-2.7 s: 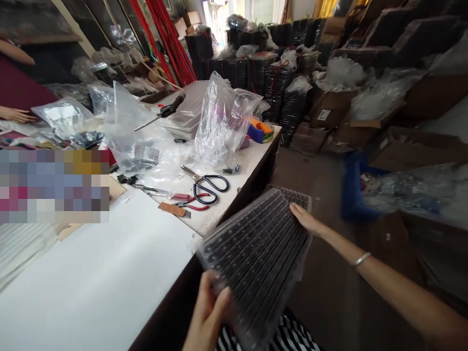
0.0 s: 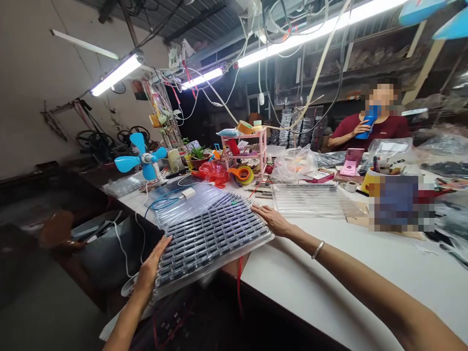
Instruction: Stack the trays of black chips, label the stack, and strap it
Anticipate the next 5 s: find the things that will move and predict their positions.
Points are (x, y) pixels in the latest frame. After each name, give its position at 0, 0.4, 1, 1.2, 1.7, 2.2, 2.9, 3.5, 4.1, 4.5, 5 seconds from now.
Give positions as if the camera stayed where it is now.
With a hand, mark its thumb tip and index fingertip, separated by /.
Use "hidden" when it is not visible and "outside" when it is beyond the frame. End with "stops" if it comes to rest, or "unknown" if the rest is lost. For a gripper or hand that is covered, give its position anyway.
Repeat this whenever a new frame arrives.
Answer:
clear tray of black chips: (212, 237) (243, 233) (362, 292) (362, 295) (350, 278) (354, 279) (354, 279) (354, 279) (354, 279) (353, 279) (358, 284)
clear ribbed plastic tray lid: hidden hidden (362, 289) (362, 292) (350, 275) (355, 276) (355, 276) (355, 276) (355, 276) (356, 277) (366, 282)
left hand: (165, 255)/(170, 238) (186, 228)/(192, 227) (279, 245)/(276, 233) (277, 249)/(277, 238) (281, 240)/(282, 237) (285, 229)/(285, 232) (286, 225)/(287, 227) (281, 244)/(283, 235) (279, 249)/(282, 242) (277, 252)/(280, 244) (278, 253)/(280, 245)
right hand: (260, 220)/(248, 210) (317, 225)/(309, 225) (454, 315)/(446, 312) (462, 322)/(454, 309) (384, 338)/(366, 286) (385, 338)/(367, 287) (385, 340)/(367, 285) (397, 320)/(376, 286) (322, 241)/(331, 239) (438, 309)/(436, 292) (452, 303)/(437, 286)

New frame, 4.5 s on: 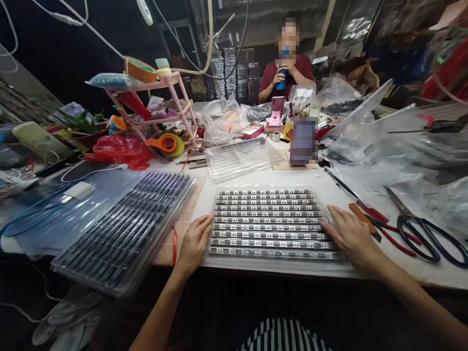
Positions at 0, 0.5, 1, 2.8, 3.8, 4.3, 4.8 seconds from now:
clear ribbed plastic tray lid: (272, 221) (276, 225) (286, 215) (427, 195) (420, 190) (333, 212) (280, 225)
left hand: (210, 226)/(214, 216) (210, 227)/(214, 216) (217, 234)/(217, 217) (217, 228)/(216, 216) (224, 230)/(218, 217) (187, 223)/(204, 212) (211, 229)/(212, 216)
right hand: (318, 218)/(319, 205) (324, 213)/(319, 203) (340, 211)/(340, 188) (452, 274)/outside (441, 270)/(466, 242) unknown

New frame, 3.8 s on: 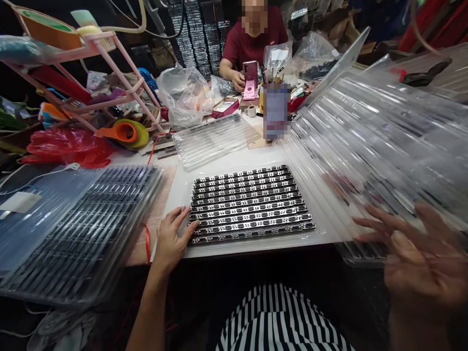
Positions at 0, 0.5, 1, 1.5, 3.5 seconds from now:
clear tray of black chips: (249, 204) (249, 204) (249, 204) (240, 211) (241, 186)
clear ribbed plastic tray lid: (380, 156) (292, 192) (259, 205) (241, 212) (241, 186)
left hand: (196, 222)/(191, 208) (149, 222)/(172, 206) (181, 223)/(183, 208) (180, 224)/(180, 209) (169, 176)/(171, 188)

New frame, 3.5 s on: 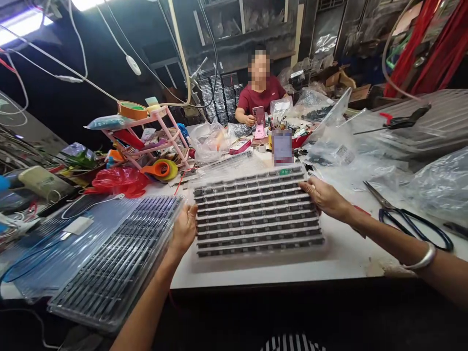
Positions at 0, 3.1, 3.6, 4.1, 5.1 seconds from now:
clear tray of black chips: (256, 214) (268, 235) stops
clear ribbed plastic tray lid: (256, 214) (123, 255) stops
left hand: (197, 205)/(197, 215) (230, 208)/(230, 204) (228, 202)/(230, 198) (208, 216)/(211, 213) (217, 209)/(219, 209)

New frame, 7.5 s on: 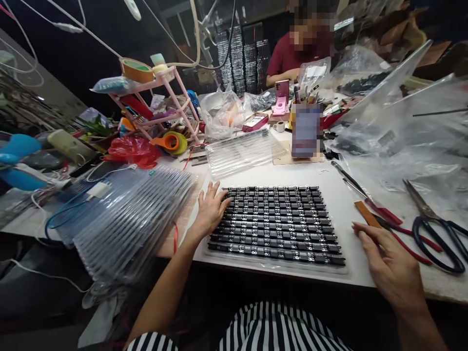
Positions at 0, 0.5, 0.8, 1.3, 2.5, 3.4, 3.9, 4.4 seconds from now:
left hand: (230, 199)/(230, 193) (225, 205)/(218, 189) (218, 233)/(210, 208) (225, 243)/(216, 218) (210, 261)/(195, 235) stops
right hand: (359, 233)/(352, 224) (362, 234)/(353, 224) (345, 233)/(340, 220) (341, 233)/(339, 220) (325, 266)/(339, 238) unknown

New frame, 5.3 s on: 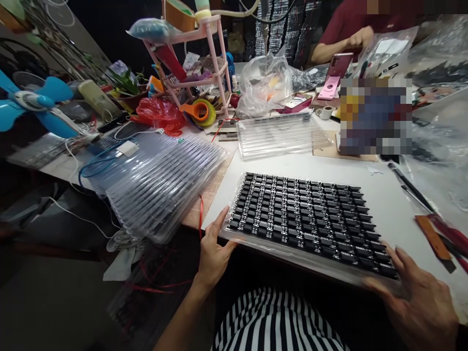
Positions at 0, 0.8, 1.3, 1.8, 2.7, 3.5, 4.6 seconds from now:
clear tray of black chips: (303, 219) (304, 217) (304, 212) (306, 212) (307, 213) (303, 210) (302, 210)
right hand: (366, 275)/(392, 246) (373, 270)/(407, 247) (376, 274)/(405, 246) (380, 276)/(409, 245) (381, 278)/(407, 246) (381, 277)/(405, 243) (413, 259)/(386, 233)

